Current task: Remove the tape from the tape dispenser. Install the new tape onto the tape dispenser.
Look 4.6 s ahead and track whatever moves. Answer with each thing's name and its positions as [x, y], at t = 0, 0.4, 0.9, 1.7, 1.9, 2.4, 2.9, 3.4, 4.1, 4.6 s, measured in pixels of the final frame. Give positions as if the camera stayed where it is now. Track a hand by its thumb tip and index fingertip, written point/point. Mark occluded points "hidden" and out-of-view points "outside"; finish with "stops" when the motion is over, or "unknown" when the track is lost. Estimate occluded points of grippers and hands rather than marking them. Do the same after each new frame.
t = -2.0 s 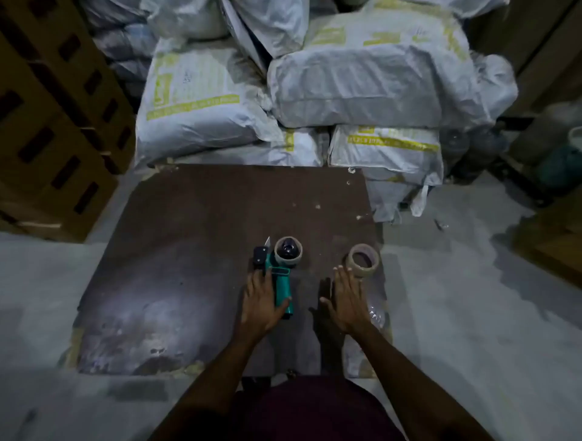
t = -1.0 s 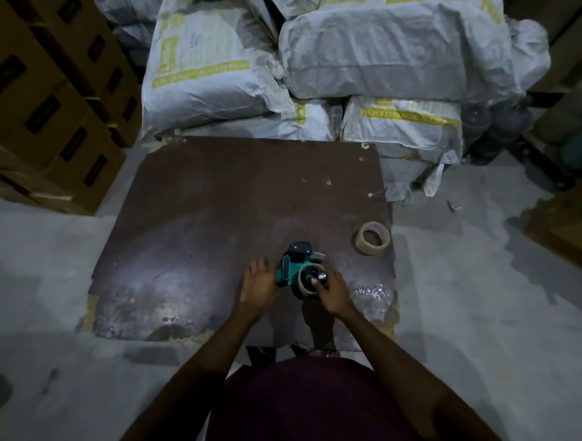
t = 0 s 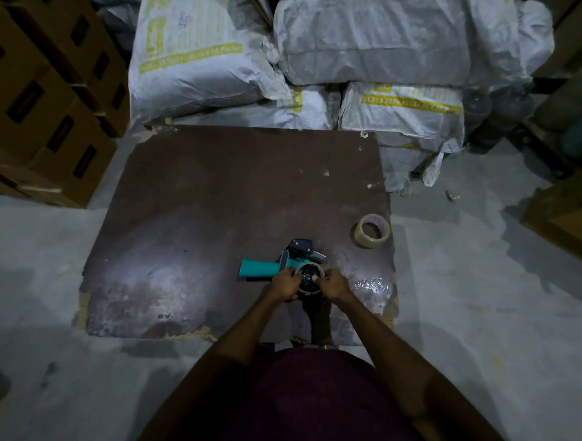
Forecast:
used-up cardboard tape roll: [309, 277] [309, 279] [310, 279] [310, 276] [310, 278] [309, 276] [237, 254] [198, 277] stops
left hand: [299, 276]/[300, 279] [304, 275]/[300, 281] [304, 273]/[303, 277] [303, 272]/[292, 274] [303, 276]/[296, 280] [301, 274]/[298, 281] [224, 255]/[225, 256] [180, 285]/[183, 285] [265, 254]/[265, 251] [324, 248]/[321, 242]
right hand: [313, 278]/[316, 281] [315, 277]/[317, 275] [315, 276]/[317, 276] [314, 275]/[320, 273] [313, 276]/[317, 274] [318, 274]/[319, 269] [241, 249]/[240, 247] [204, 277]/[198, 270] [296, 252]/[290, 247] [374, 255]/[379, 232]

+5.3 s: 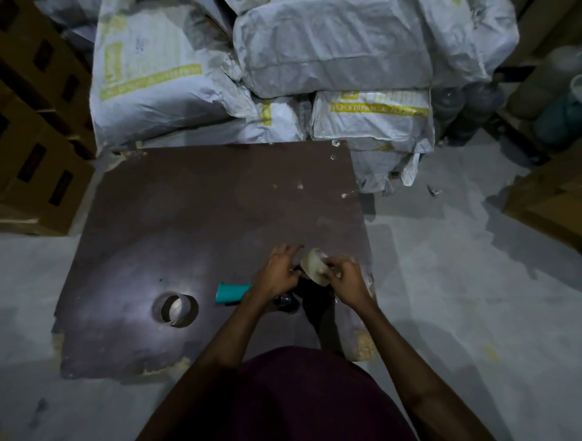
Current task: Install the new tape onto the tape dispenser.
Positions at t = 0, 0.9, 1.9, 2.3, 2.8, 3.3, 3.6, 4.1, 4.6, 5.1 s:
roll of clear packing tape: [316, 266] [281, 269] [300, 273] [292, 282] [289, 292] [293, 281] [283, 280] [282, 297] [284, 293] [289, 290]
left hand: [297, 271]/[302, 246] [263, 267]/[269, 253] [289, 288]/[292, 278] [284, 285]/[287, 280] [283, 287]/[286, 286] [295, 306]/[283, 267] [272, 288]/[268, 269] [278, 287]/[279, 284] [271, 283]/[267, 273] [279, 290]/[279, 289]
right hand: [322, 270]/[323, 264] [287, 276]/[285, 263] [305, 272]/[306, 270] [298, 287]/[297, 278] [305, 292]/[301, 285] [309, 280]/[307, 282] [309, 274]/[301, 276] [297, 282]/[290, 278] [298, 283]/[295, 286] [302, 280]/[305, 277]

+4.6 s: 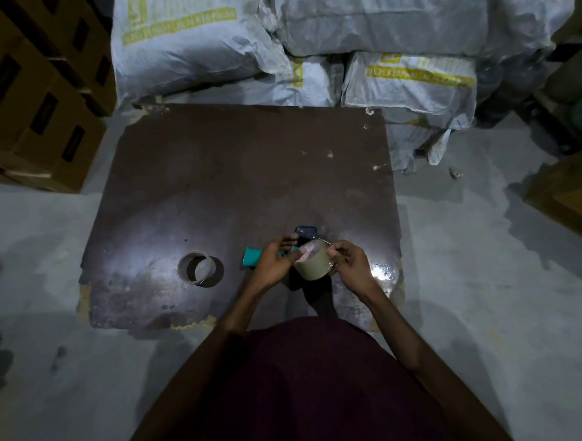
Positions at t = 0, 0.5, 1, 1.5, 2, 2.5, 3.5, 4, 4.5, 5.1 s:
roll of clear packing tape: [314, 260] [319, 257] [310, 265] [320, 270] [320, 261] [318, 270] [322, 258] [319, 255] [320, 261] [319, 262]
left hand: [303, 249]/[299, 239] [312, 256]/[313, 255] [297, 251]/[302, 252] [311, 258]/[314, 248] [314, 249]/[312, 241] [315, 259]/[315, 252] [301, 250]/[303, 250] [295, 249]/[298, 258] [293, 257]/[306, 251] [308, 257]/[308, 255]
right hand: [331, 251]/[327, 253] [335, 248]/[337, 246] [324, 257]/[319, 256] [332, 251]/[325, 256] [330, 247]/[331, 243] [330, 255]/[318, 248] [337, 244]/[330, 252] [319, 265]/[332, 249] [328, 252]/[327, 261] [330, 253]/[324, 265]

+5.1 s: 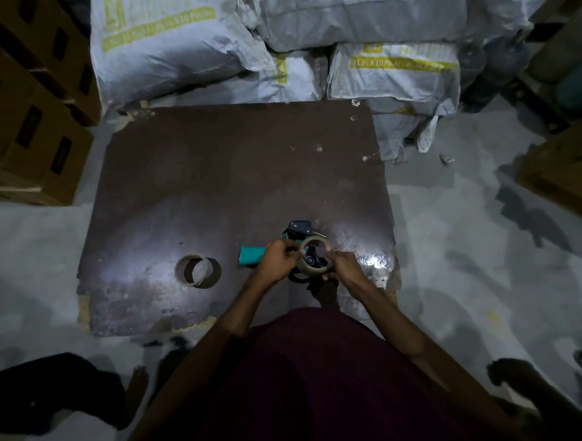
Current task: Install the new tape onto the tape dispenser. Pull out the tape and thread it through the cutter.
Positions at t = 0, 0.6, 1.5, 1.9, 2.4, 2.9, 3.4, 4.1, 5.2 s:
teal tape dispenser: [286, 246] [287, 246] [289, 245] [290, 245] [289, 246] [289, 247] [287, 251] [296, 274] [311, 264]
roll of clear packing tape: [315, 256] [311, 259] [311, 259] [311, 260] [311, 261] [311, 260] [310, 260] [311, 257] [315, 241]
left hand: [303, 251]/[303, 249] [294, 258]/[294, 253] [299, 256]/[296, 249] [298, 258]/[297, 252] [296, 256]/[293, 254] [295, 257]/[294, 251] [285, 265]/[287, 241] [306, 283]/[294, 279] [304, 255]/[298, 252]
right hand: [325, 246]/[320, 258] [320, 254]/[316, 258] [324, 254]/[320, 252] [323, 255]/[321, 251] [323, 255]/[321, 253] [322, 253]/[320, 250] [326, 258]/[327, 247] [322, 273]/[320, 264] [315, 289]/[325, 241]

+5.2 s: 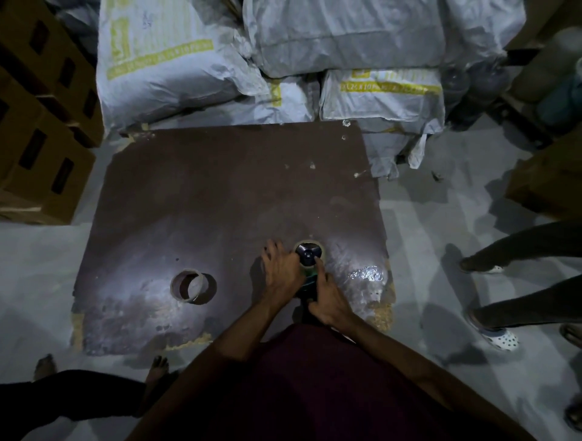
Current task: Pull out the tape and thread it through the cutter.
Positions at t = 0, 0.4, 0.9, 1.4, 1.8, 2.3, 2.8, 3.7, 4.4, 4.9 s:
teal tape dispenser: [305, 277] [303, 275] [303, 274] [305, 272] [307, 272] [308, 273] [308, 274] [313, 262] [311, 260] [307, 263]
roll of clear packing tape: [308, 255] [307, 253] [307, 251] [307, 249] [308, 250] [308, 252] [308, 251] [313, 243] [311, 244] [307, 246]
left hand: [298, 269]/[292, 266] [295, 265]/[289, 265] [290, 261]/[288, 262] [296, 265]/[293, 263] [300, 268]/[298, 248] [296, 269]/[292, 265] [298, 264]/[291, 264] [297, 260]/[296, 259] [287, 257]/[284, 261] [285, 256]/[282, 262]
right hand: [309, 303]/[318, 255] [307, 293]/[322, 249] [305, 287]/[319, 249] [303, 285]/[322, 243] [307, 282]/[330, 259] [305, 285]/[327, 266] [303, 285]/[326, 267] [314, 272]/[329, 269] [308, 268]/[327, 268] [306, 273]/[324, 271]

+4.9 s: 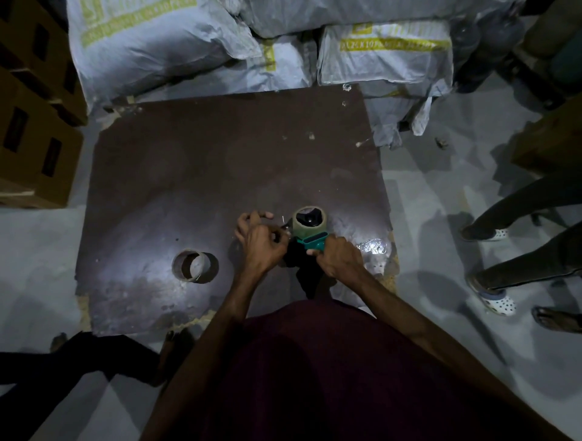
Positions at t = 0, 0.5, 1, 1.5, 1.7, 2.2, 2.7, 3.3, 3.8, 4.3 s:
teal tape dispenser: [310, 238] [313, 241] [311, 236] [317, 236] [317, 238] [312, 237] [313, 220] [303, 211] [276, 214] [292, 224]
roll of clear packing tape: [309, 221] [314, 223] [320, 219] [327, 226] hidden hidden hidden [276, 203] [245, 199] [269, 199]
left hand: [287, 233]/[284, 239] [292, 241]/[290, 245] [280, 234]/[278, 239] [295, 218]/[288, 220] [307, 230]/[293, 225] [300, 219]/[293, 212] [281, 232]/[286, 236] [301, 231]/[306, 245] [304, 262]/[308, 250] [289, 272]/[291, 257]
right hand: [309, 249]/[327, 246] [308, 246]/[323, 249] [313, 240]/[322, 246] [316, 237]/[320, 245] [317, 237]/[321, 246] [313, 238]/[316, 254] [314, 241]/[318, 239] [309, 232]/[310, 231] [294, 240]/[291, 222] [323, 224]/[316, 233]

